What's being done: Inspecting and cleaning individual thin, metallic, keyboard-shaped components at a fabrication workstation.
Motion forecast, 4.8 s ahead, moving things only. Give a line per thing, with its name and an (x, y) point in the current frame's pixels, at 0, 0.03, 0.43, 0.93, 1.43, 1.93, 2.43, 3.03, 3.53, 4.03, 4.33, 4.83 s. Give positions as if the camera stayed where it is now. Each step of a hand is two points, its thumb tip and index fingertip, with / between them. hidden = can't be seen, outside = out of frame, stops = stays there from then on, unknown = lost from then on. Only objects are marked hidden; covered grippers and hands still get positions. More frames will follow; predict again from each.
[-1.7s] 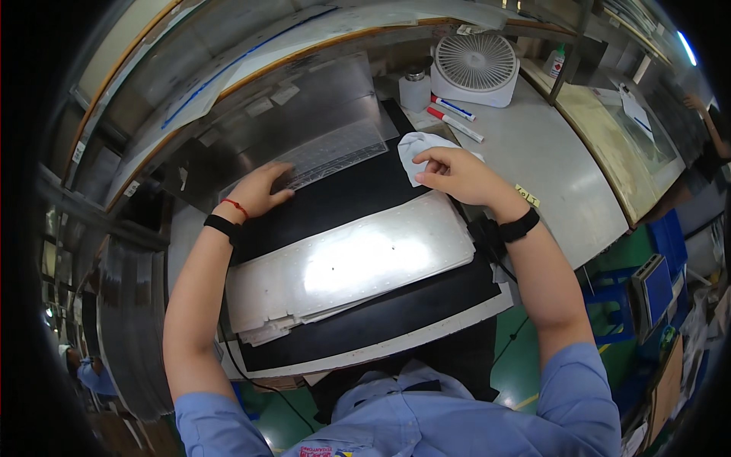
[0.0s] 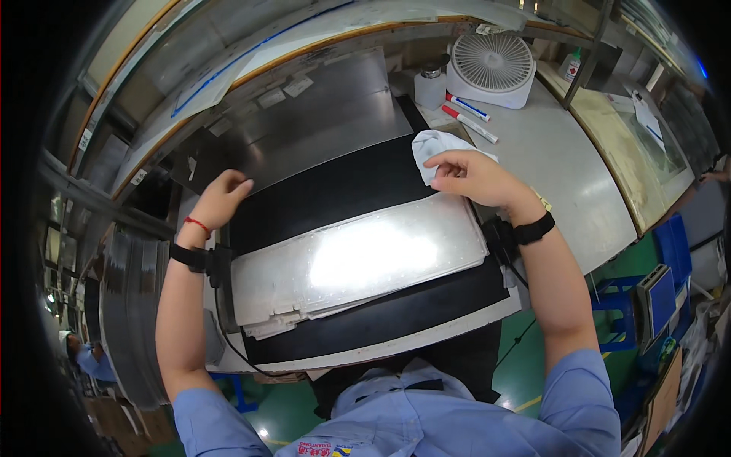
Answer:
left hand: (252, 187)/(246, 184) (242, 184)/(236, 185) (263, 160)/(264, 156) (287, 126)/(303, 117) (284, 128)/(298, 119) (281, 134)/(297, 118) (285, 117)/(291, 108) (326, 94)/(310, 64) (322, 86)/(308, 58) (339, 88)/(320, 54) (354, 89)/(347, 50) (372, 92)/(382, 68)
right hand: (436, 189)/(428, 172) (437, 182)/(430, 166) (440, 176)/(439, 163) (441, 174)/(439, 163) (439, 172)/(439, 162) (440, 172)/(440, 162) (439, 173)/(439, 161) stops

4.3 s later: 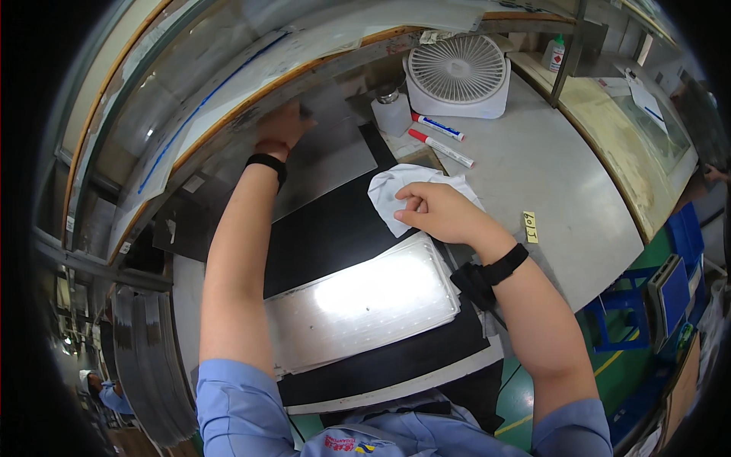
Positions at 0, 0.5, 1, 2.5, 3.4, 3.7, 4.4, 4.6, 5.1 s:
left hand: (314, 124)/(299, 84) (336, 121)/(342, 94) (352, 117)/(340, 100) (501, 408)/(502, 404) (313, 172)/(337, 142) (328, 154)/(331, 135) (427, 321)/(427, 264) (427, 326)/(427, 272) (439, 433)/(447, 429)
right hand: (401, 218)/(402, 202) (402, 218)/(402, 201) (402, 217)/(404, 200) (405, 219)/(405, 201) (405, 220)/(404, 205) (402, 218)/(401, 202) (402, 217)/(403, 199) (401, 217)/(403, 198) (401, 234)/(403, 212)

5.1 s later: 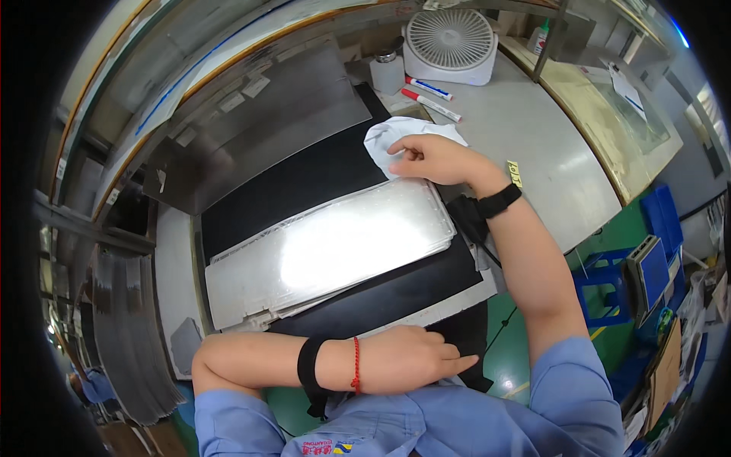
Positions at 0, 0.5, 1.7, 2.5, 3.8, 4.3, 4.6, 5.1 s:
clear keyboard circuit sheet: (331, 246) (321, 242) (291, 212) (277, 151) (267, 153) (272, 159) stops
clear keyboard circuit sheet: hidden hidden (325, 258) (325, 258) (320, 242) (317, 236) (318, 219) (307, 191)
left hand: (439, 375)/(446, 371) (171, 202)/(190, 218) (209, 217)/(221, 212) (177, 202)/(176, 205) (235, 189)/(235, 171) (192, 193)/(221, 191) (207, 216)/(227, 213) (214, 218)/(224, 216)
right hand: (393, 172)/(394, 157) (397, 175)/(398, 170) (416, 130)/(417, 125) (403, 172)/(405, 162) (400, 167)/(403, 164) (403, 154)/(398, 149) (410, 143)/(407, 140) (409, 138)/(405, 134)

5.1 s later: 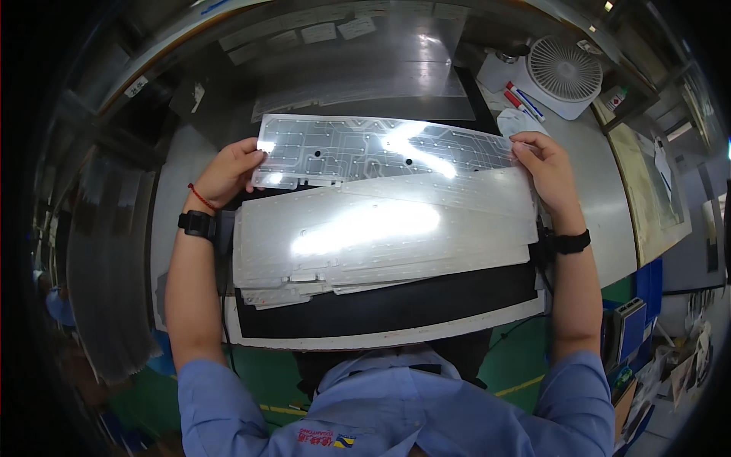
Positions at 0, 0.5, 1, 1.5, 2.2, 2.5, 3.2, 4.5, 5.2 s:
clear keyboard circuit sheet: (386, 154) (388, 134) (391, 121) (392, 136) (392, 131) (391, 134) (363, 101) (363, 101) hidden
clear keyboard circuit sheet: (383, 232) (383, 232) (383, 232) (383, 232) (383, 232) (383, 232) (386, 221) (390, 154) (394, 132)
left hand: (262, 148)/(273, 150) (247, 139)/(256, 137) (234, 126)/(251, 134) (248, 136)/(258, 131) (250, 133)/(258, 129) (252, 137)/(257, 136) (234, 127)/(243, 117) (259, 146)/(269, 147) (250, 137)/(261, 135)
right hand: (516, 145)/(510, 139) (522, 137)/(511, 129) (536, 134)/(525, 133) (526, 137)/(520, 133) (528, 139)/(524, 133) (522, 144)/(518, 132) (498, 183)/(497, 174) (523, 141)/(518, 134) (530, 136)/(519, 138)

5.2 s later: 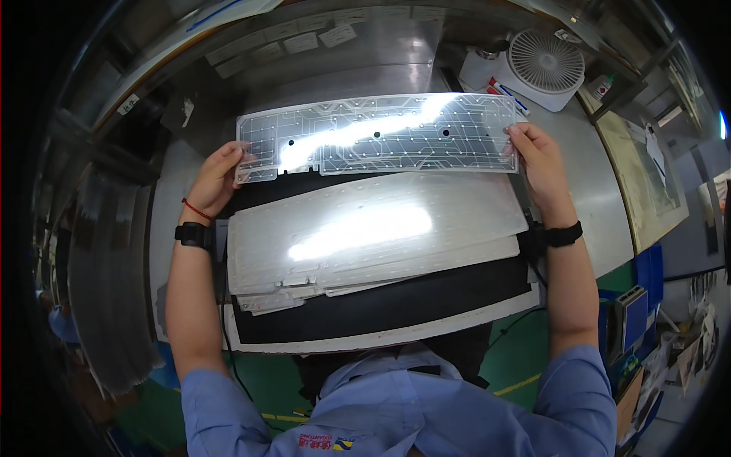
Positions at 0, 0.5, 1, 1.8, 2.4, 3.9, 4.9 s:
clear keyboard circuit sheet: (377, 135) (379, 141) (375, 136) (377, 134) (360, 128) (352, 103) hidden
clear keyboard circuit sheet: (375, 227) (375, 227) (375, 227) (375, 227) (375, 227) (373, 149) (356, 137)
right hand: (513, 130)/(503, 133) (525, 125)/(513, 122) (516, 130)/(509, 130) (512, 134)/(510, 122) (483, 175)/(480, 167) (509, 131)/(503, 118) (493, 155)/(486, 152)

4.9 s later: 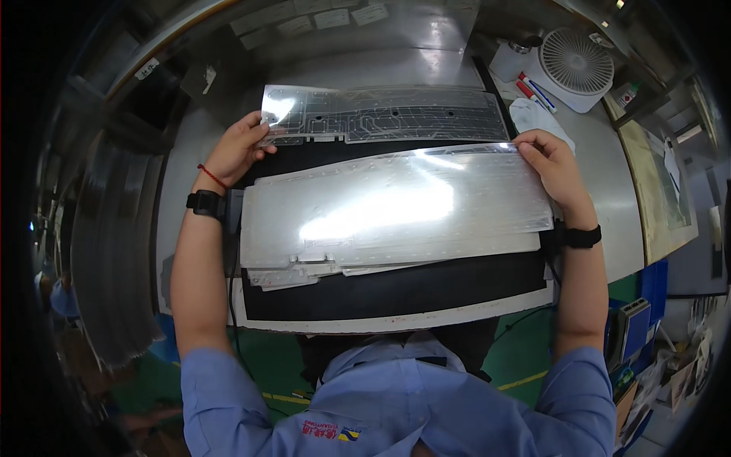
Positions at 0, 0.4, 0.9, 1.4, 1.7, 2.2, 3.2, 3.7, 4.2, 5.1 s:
clear keyboard circuit sheet: (388, 114) (378, 85) (378, 85) hidden hidden hidden hidden hidden hidden hidden
clear keyboard circuit sheet: (396, 200) (399, 190) (408, 131) (383, 87) (383, 87) (383, 87) hidden hidden hidden hidden
clear keyboard circuit sheet: hidden hidden (393, 206) (400, 203) (404, 192) (410, 143) (382, 87) (382, 87) (382, 87) hidden
clear keyboard circuit sheet: hidden hidden hidden hidden hidden (404, 199) (409, 189) (407, 175) (411, 138) (387, 109)
left hand: (267, 122)/(277, 115) (251, 108)/(261, 101) (269, 123)/(280, 125) (249, 111)/(260, 104) (255, 112)/(272, 108) (266, 125)/(280, 128) (251, 110)/(265, 104) (273, 141)/(287, 137) (272, 132)/(279, 134) (258, 120)/(267, 117)
right hand: (521, 148)/(514, 145) (535, 134)/(527, 131) (540, 127)/(532, 116) (515, 159)/(509, 136) (524, 145)/(518, 140) (535, 131)/(526, 127) (521, 149)/(517, 146) (529, 137)/(526, 134) (535, 132)/(531, 127) (518, 150)/(514, 138)

